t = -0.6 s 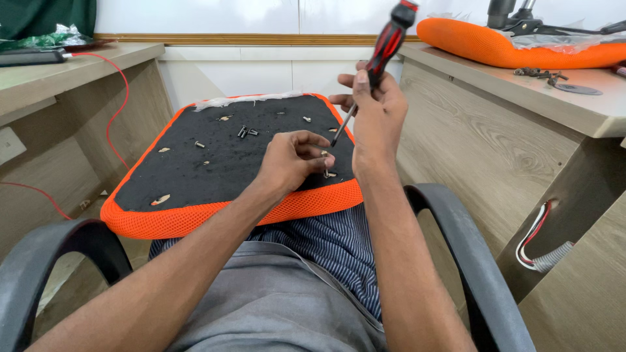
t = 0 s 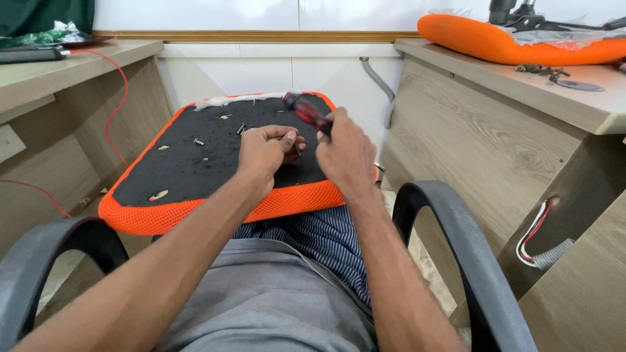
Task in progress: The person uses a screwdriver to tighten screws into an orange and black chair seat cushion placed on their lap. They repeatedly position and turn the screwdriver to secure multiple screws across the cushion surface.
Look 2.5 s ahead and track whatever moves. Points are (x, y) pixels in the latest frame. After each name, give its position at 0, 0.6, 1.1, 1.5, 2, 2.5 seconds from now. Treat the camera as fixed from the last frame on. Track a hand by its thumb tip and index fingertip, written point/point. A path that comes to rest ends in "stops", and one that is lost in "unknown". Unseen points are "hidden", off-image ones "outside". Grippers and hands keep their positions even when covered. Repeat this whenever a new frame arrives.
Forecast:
red and black screwdriver: (323, 124) (320, 144) (321, 143) (339, 131) (353, 127) (367, 126)
silver screw: (285, 153) (256, 146) stops
left hand: (294, 132)/(298, 133) (257, 139)/(244, 129) (186, 127)/(190, 122) (150, 153)/(136, 166) (145, 167)/(144, 183) (136, 160)/(118, 181)
right hand: (322, 133)/(333, 119) (325, 157)/(327, 139) (312, 149)/(322, 149) (345, 140)/(346, 136) (353, 143)/(371, 144) (364, 147)/(381, 144)

